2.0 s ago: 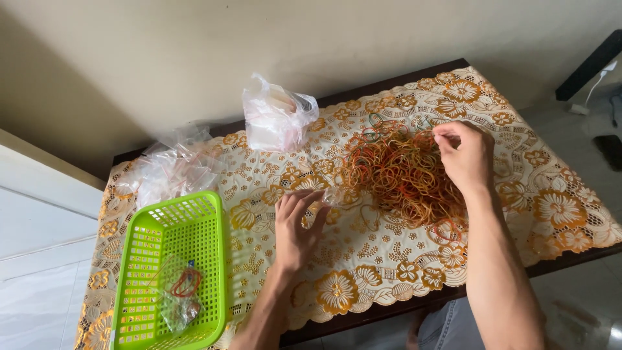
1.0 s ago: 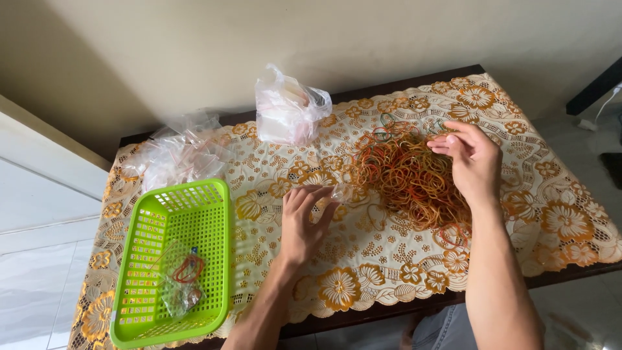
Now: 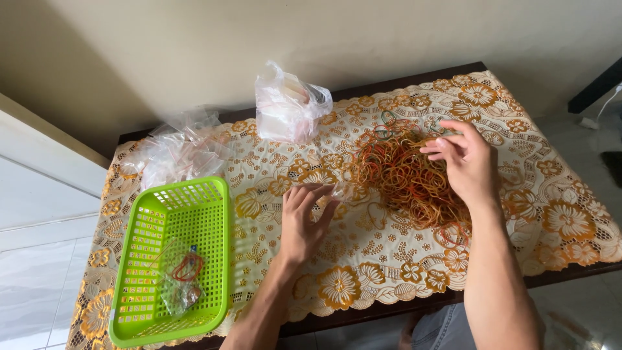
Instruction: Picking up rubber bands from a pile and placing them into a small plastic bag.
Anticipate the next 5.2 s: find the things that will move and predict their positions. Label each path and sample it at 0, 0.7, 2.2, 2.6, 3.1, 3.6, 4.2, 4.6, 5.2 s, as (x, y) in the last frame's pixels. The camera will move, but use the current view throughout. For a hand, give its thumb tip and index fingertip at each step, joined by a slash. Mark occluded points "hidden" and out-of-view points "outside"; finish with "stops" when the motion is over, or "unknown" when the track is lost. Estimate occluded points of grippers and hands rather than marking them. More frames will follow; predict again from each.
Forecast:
orange rubber band: (433, 146) (426, 154) (343, 196) (337, 198) hidden hidden hidden hidden hidden
left hand: (336, 202)/(332, 188) (334, 202)/(331, 188) (343, 204)/(337, 188) (343, 205)/(336, 185) (323, 191)/(318, 173) (329, 194)/(326, 179) (354, 211)/(338, 175) (336, 203)/(332, 177) (340, 203)/(328, 177)
right hand: (439, 142)/(440, 125) (427, 149)/(436, 147) (349, 198)/(342, 195) (357, 186)/(336, 200) (354, 186)/(344, 181) (355, 181)/(352, 176) (349, 184)/(340, 189) (349, 188)/(337, 179) (350, 197)/(335, 185)

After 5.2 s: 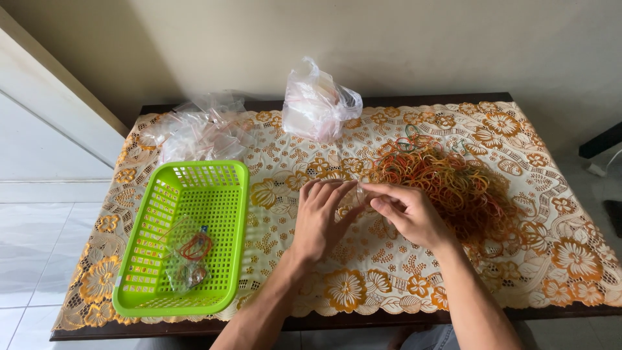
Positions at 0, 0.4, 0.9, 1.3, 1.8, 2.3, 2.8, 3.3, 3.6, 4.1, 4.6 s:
small clear zip bag: (352, 196) (343, 195) (347, 193) (346, 193) (344, 192) (343, 194) (353, 197) (352, 203) (356, 203) (364, 184) (362, 187)
tan rubber band: hidden (390, 220) (390, 220) (381, 218) (389, 232) (379, 208) (404, 179) (361, 200) hidden hidden hidden
left hand: (363, 209)/(356, 181) (351, 204)/(347, 181) (352, 204)/(349, 182) (351, 203)/(349, 182) (350, 203)/(347, 182) (352, 203)/(349, 181) (359, 209)/(356, 185) (359, 211)/(358, 190) (365, 218)/(363, 187) (357, 194)/(353, 185) (351, 194)/(346, 194)
right hand: (375, 205)/(361, 190) (388, 230)/(393, 216) (390, 230)/(391, 229) (388, 228)/(382, 222) (397, 235)/(387, 223) (384, 221)/(376, 213) (402, 178)/(403, 174) (368, 205)/(356, 206) (360, 207)/(352, 210) (382, 191)/(374, 191) (382, 186)/(375, 181)

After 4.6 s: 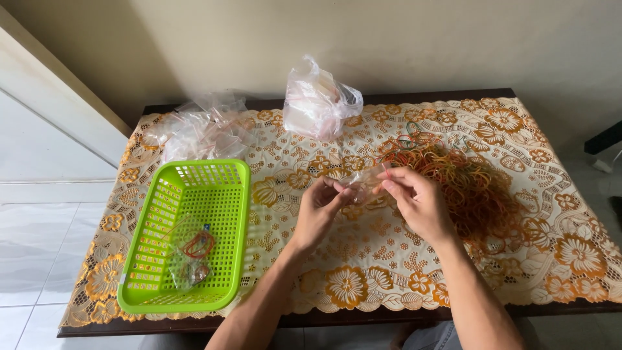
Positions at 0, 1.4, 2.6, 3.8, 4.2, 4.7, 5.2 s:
small clear zip bag: (363, 185) (356, 184) (340, 183) (342, 183) stops
yellow-orange rubber band: hidden hidden (378, 204) (391, 191) (393, 185) (395, 181) (398, 170)
left hand: (352, 191)/(346, 191) (335, 185)/(335, 168) (342, 188)/(338, 176) stops
right hand: (383, 184)/(376, 178) (381, 188)/(376, 182) (380, 213)/(375, 204) (396, 189)/(395, 161) (395, 182)/(394, 183) (398, 180)/(397, 180) (405, 175)/(396, 172)

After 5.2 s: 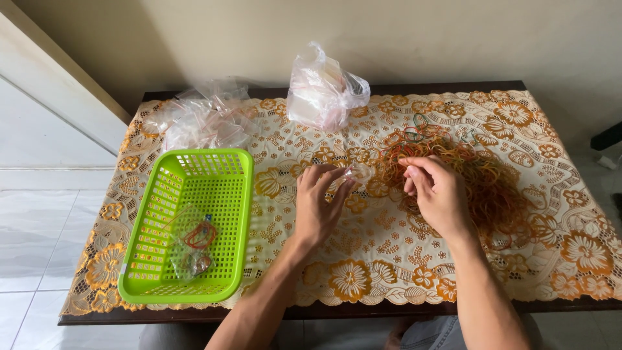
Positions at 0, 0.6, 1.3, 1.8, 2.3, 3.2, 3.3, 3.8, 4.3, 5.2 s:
small clear zip bag: (352, 175) (353, 176) (359, 181) (363, 195) (364, 197) (366, 189) stops
yellow-orange rubber band: (405, 163) (426, 162) (400, 173) (373, 192) hidden hidden hidden hidden hidden hidden
left hand: (349, 182)/(345, 172) (350, 182)/(346, 173) (356, 188)/(353, 176) (373, 203)/(369, 186) (369, 203)/(374, 181) (355, 184)/(359, 180) (359, 184)/(363, 183) (354, 188)/(362, 183) (352, 181)/(362, 176) (364, 190)/(366, 188)
right hand: (413, 169)/(403, 165) (433, 162)/(424, 198) (399, 179)/(396, 166) (378, 197)/(370, 196) (371, 204)/(366, 207) (383, 190)/(376, 190) (383, 192)/(375, 194) (380, 198)/(372, 189) (382, 194)/(370, 194) (382, 195)/(376, 193)

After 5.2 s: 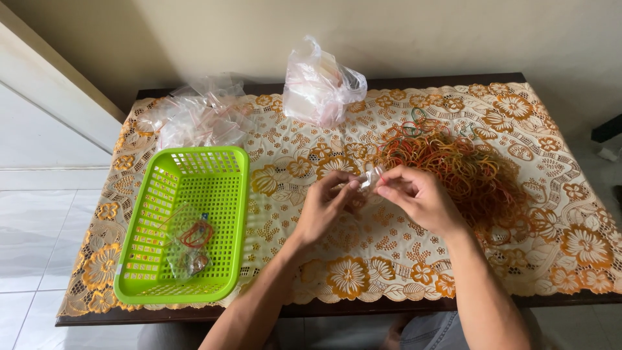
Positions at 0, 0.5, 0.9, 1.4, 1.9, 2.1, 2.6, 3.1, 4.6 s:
small clear zip bag: (363, 186) (361, 190) (363, 194) (362, 198) (358, 203) (355, 207) stops
left hand: (361, 188)/(364, 185) (364, 188)/(365, 187) (363, 185)/(365, 183) (363, 188)/(364, 187) (365, 189)/(368, 188) (364, 182)/(365, 181) (368, 190)/(367, 183) (363, 189)/(363, 187) (354, 185)/(355, 196)
right hand: (379, 192)/(374, 190) (377, 188)/(371, 186) (373, 195)/(362, 194) (376, 203)/(371, 199) (366, 209)/(357, 214) (365, 196)/(360, 200) (371, 195)/(367, 187) (372, 192)/(368, 190) (370, 195)/(372, 206)

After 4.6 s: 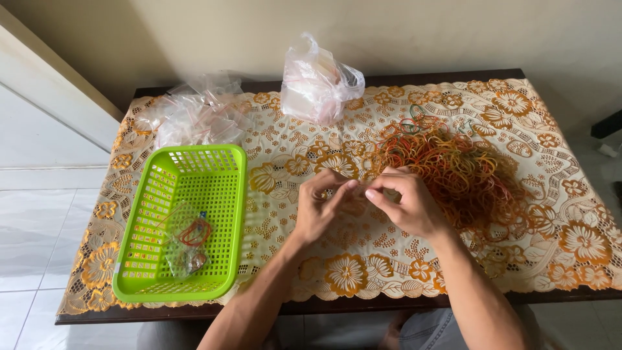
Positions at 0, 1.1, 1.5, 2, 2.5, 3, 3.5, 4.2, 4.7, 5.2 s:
small clear zip bag: (354, 209) (354, 212) (355, 194) (355, 198) (318, 169) (149, 220) (199, 222) stops
small clear zip bag: hidden hidden hidden hidden hidden hidden hidden (200, 123) (208, 120) (347, 160)
left hand: (352, 182)/(352, 193) (361, 190)/(359, 187) (348, 179)/(354, 195) (356, 188)/(361, 193) (294, 145)/(319, 175) (316, 154)/(314, 170) (307, 165)/(313, 163) (276, 158)/(279, 155) (288, 156)/(301, 162) (341, 176)/(337, 171)
right hand: (368, 193)/(369, 204) (360, 192)/(357, 199) (360, 184)/(359, 192) (364, 190)/(358, 193) (326, 157)/(318, 164) (154, 206)/(138, 189) (218, 117)/(215, 114) (212, 131)/(204, 134) (208, 129)/(210, 120) (347, 159)/(362, 153)

